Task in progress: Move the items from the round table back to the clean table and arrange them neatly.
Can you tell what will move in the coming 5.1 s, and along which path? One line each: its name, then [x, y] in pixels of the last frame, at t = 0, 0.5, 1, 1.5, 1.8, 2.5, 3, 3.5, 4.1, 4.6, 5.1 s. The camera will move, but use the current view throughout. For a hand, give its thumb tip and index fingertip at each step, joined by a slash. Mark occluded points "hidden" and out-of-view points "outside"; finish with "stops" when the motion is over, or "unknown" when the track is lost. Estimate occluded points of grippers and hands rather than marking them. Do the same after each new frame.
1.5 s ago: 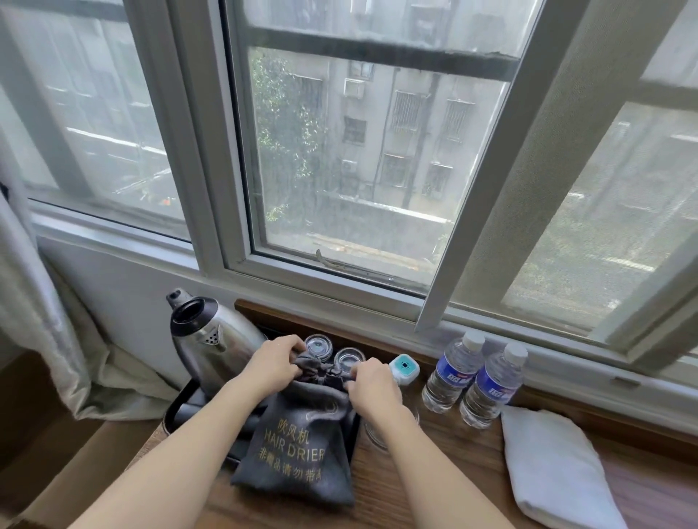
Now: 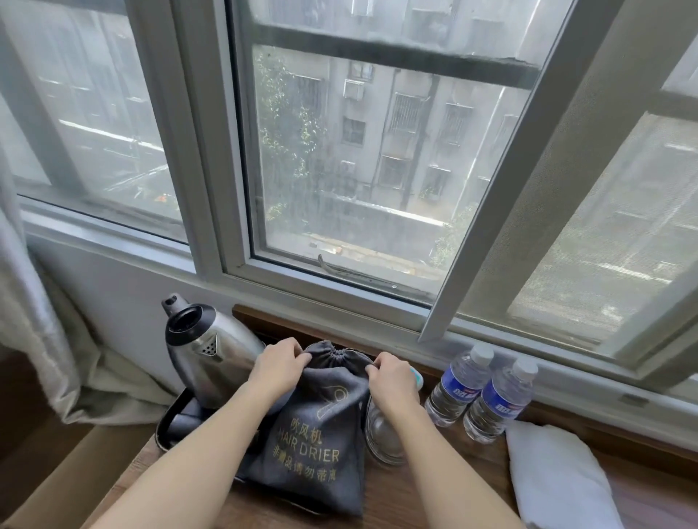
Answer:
gray hair dryer bag: [318, 428] [314, 441] [309, 418] stops
stainless steel electric kettle: [215, 354] [215, 354] [207, 357] [209, 353] [224, 350] [260, 354] [261, 359] stops
black remote control: [191, 424] [191, 424] [191, 424] [191, 424] [191, 424] [191, 424] [191, 424] [191, 424] [207, 434] [203, 430] [207, 445]
left hand: [308, 350]/[300, 354] [284, 390]/[283, 381] [176, 406]/[158, 390] [190, 388]/[186, 327] [208, 376]/[203, 318] [246, 382]/[246, 313] [244, 386]/[242, 314] [232, 404]/[232, 327] [183, 437]/[202, 414] [184, 416]/[204, 411] [189, 420]/[209, 419]
right hand: [371, 361]/[376, 365] [304, 376]/[308, 360] [195, 395]/[253, 329] [194, 388]/[242, 321] [204, 385]/[250, 323] [237, 388]/[285, 336] [239, 388]/[286, 342] [245, 398]/[284, 369] [247, 447]/[247, 425] [242, 433]/[245, 425] [254, 442]/[245, 437]

